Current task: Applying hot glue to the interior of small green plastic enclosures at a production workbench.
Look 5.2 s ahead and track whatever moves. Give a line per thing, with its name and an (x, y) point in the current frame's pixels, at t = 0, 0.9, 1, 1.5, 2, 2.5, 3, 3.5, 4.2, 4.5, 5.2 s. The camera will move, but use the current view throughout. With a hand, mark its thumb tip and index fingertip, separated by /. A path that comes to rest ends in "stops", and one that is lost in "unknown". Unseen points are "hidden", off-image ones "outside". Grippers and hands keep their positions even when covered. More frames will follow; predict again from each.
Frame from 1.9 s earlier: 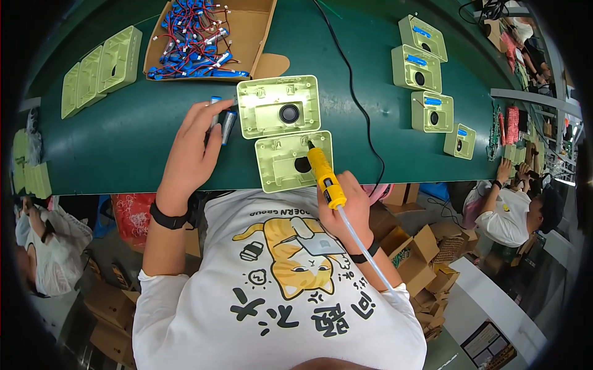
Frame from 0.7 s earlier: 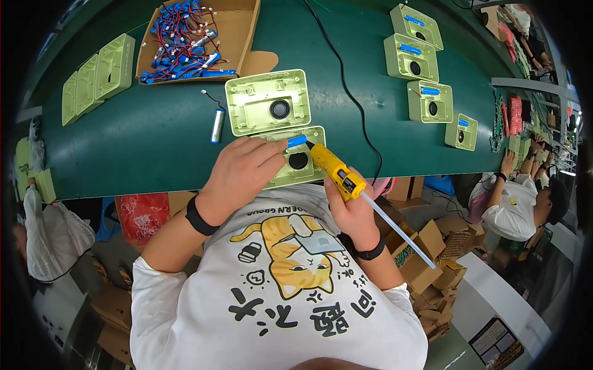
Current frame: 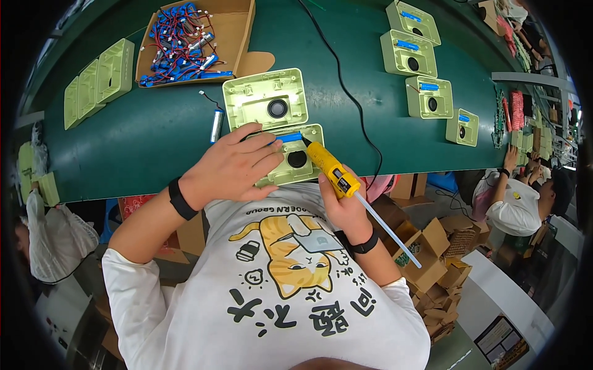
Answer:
yellow hot glue gun: (332, 168) (338, 169) (344, 169) (342, 171) (346, 173) (320, 166) (317, 164) (319, 163) (327, 151) stops
left hand: (270, 182)/(277, 158) (276, 187)/(274, 163) (279, 187)/(279, 164) (280, 185)/(274, 155) (282, 185)/(276, 157) (279, 187)/(282, 160) (279, 191)/(285, 162) (281, 192)/(288, 163) stops
right hand: (319, 177)/(322, 178) (328, 177)/(331, 174) (332, 180)/(335, 177) (328, 177)/(331, 177) (332, 184)/(333, 181) (308, 181)/(305, 170) (305, 178)/(309, 180) (306, 179)/(308, 175) (316, 168)/(319, 166) (313, 163)/(319, 166) (312, 163)/(318, 162)

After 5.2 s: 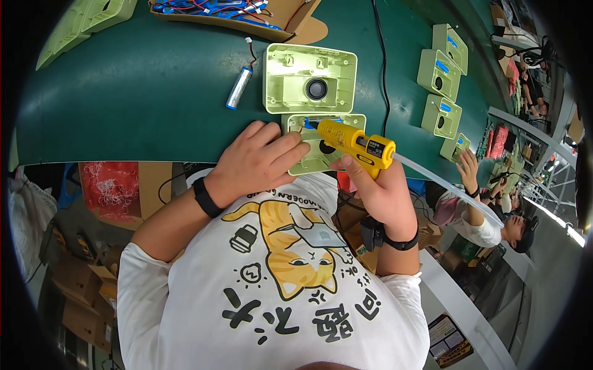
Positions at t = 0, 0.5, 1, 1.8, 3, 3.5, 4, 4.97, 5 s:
yellow hot glue gun: (356, 144) (350, 148) (358, 150) (410, 208) (318, 98) (352, 124) (332, 125) (341, 131) (342, 133)
green plastic enclosure: (323, 143) (321, 143) (319, 141) (386, 121) (462, 136) stops
blue battery with wire lead: (323, 121) (321, 121) (319, 120) (389, 109) (465, 127) stops
blue battery with wire lead: (238, 88) (238, 88) (238, 88) (238, 88) (236, 81) (253, 76) (294, 88) (304, 91) (306, 93)
left hand: (286, 178)/(305, 148) (287, 177)/(305, 146) (284, 173)/(302, 146) (370, 147)/(392, 144) (242, 80)/(232, 70) (247, 72)/(243, 59) (284, 94)/(286, 90) (284, 103)/(286, 98) (285, 104)/(287, 99)
right hand: (341, 156)/(340, 154) (335, 163)/(337, 164) (345, 162)/(344, 155) (403, 225)/(389, 220) (305, 114)/(300, 126) (338, 135)/(328, 123) (320, 141)/(324, 143) (329, 143)/(324, 143) (330, 143)/(324, 144)

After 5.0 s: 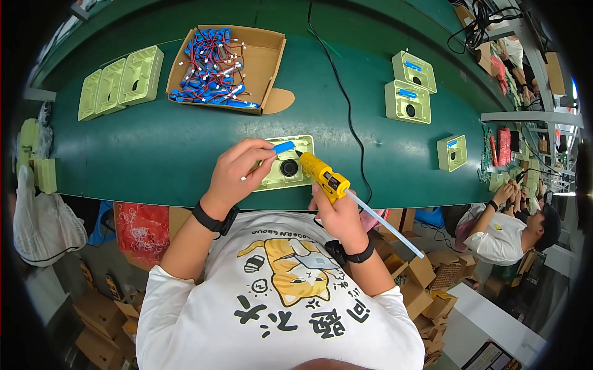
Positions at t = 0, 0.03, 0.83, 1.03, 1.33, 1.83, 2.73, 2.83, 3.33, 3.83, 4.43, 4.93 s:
yellow hot glue gun: (323, 176) (324, 177) (318, 177) (319, 177) (324, 177) (330, 177) (297, 180) (294, 183) (287, 190) (284, 193) (289, 186) (291, 185)
left hand: (271, 159)/(270, 155) (272, 160)/(271, 156) (260, 170)/(270, 154) (262, 184)/(271, 157) (263, 196)/(271, 156) (264, 193)/(269, 155) (266, 193)/(257, 185) (265, 194)/(257, 186) (265, 196)/(257, 186) (265, 195)/(257, 182) (264, 193)/(253, 175) (264, 191)/(254, 174)
right hand: (314, 187)/(312, 188) (314, 187)/(312, 189) (308, 187)/(308, 186) (308, 185)/(308, 184) (312, 185)/(307, 183) (318, 186)/(313, 185) (286, 194)/(292, 193) (285, 197)/(293, 195) (287, 212)/(293, 199) (286, 216)/(294, 203) (286, 201)/(290, 196) (286, 201)/(290, 194)

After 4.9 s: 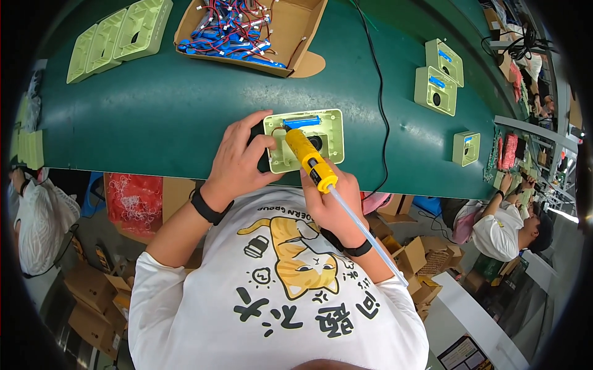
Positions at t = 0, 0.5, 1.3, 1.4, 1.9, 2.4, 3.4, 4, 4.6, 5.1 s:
yellow hot glue gun: (310, 160) (315, 162) (343, 155) (352, 154) (328, 156) (321, 151) (330, 151) (342, 147) (327, 148) (324, 147)
left hand: (277, 164)/(270, 144) (278, 163)/(270, 144) (270, 127)/(280, 112) (270, 128)/(282, 111) (263, 135)/(280, 111) (267, 134)/(283, 111) stops
right hand: (304, 177)/(308, 170) (307, 178)/(315, 172) (331, 168)/(330, 154) (339, 165)/(338, 149) (321, 170)/(323, 162) (314, 163)/(319, 155) (320, 164)/(325, 158) (332, 162)/(341, 149) (319, 161)/(326, 153) (317, 160)/(323, 153)

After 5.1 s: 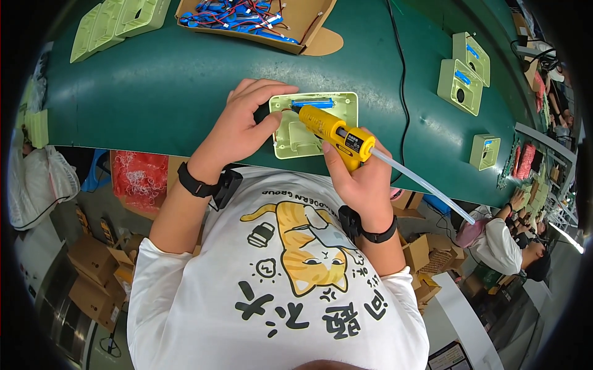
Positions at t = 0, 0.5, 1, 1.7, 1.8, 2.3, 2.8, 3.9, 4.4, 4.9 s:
yellow hot glue gun: (335, 133) (337, 133) (344, 139) (345, 138) (339, 137) (357, 137) (341, 137) (374, 142) stops
right hand: (326, 147)/(334, 139) (325, 145)/(334, 137) (331, 150)/(339, 143) (334, 149)/(342, 142) (329, 149)/(337, 142) (342, 145)/(350, 140) (332, 153)/(341, 142) (358, 155)/(360, 131) (355, 153)/(359, 126) (356, 154)/(360, 124)

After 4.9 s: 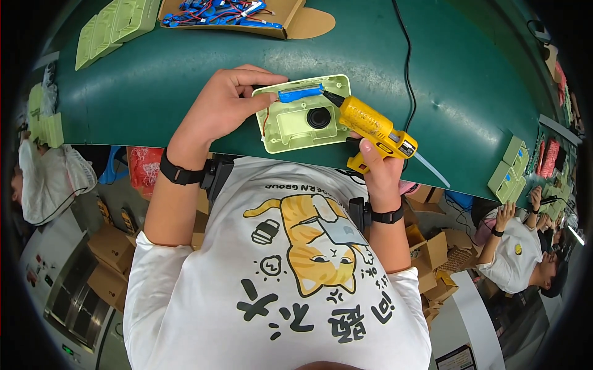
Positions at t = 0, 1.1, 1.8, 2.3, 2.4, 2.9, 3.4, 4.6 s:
yellow hot glue gun: (376, 129) (376, 129) (376, 129) (385, 128) (399, 142) (431, 195) (400, 119) (414, 121)
green plastic enclosure: (303, 114) (301, 113) (304, 114) (315, 119) (334, 123) (563, 195) stops
blue battery with wire lead: (300, 93) (300, 92) (301, 94) (305, 96) (320, 101) (552, 172) stops
green plastic enclosure: hidden (144, 112) (144, 112) (144, 112) (144, 112) (144, 112) (142, 113) (315, 136)
green plastic enclosure: hidden hidden (111, 115) (111, 115) (111, 115) (111, 115) (93, 116) (335, 77)
left hand: (271, 98)/(283, 82) (276, 100)/(285, 80) (266, 92)/(275, 72) (284, 145)/(263, 78) (292, 148)/(276, 69) (432, 128)/(459, 93) (138, 107)/(140, 97) (286, 3)/outside
right hand: (358, 143)/(363, 111) (357, 141)/(363, 110) (357, 141)/(364, 112) (371, 140)/(367, 121) (387, 153)/(377, 136) (423, 207)/(412, 187) (394, 129)/(385, 121) (410, 127)/(397, 121)

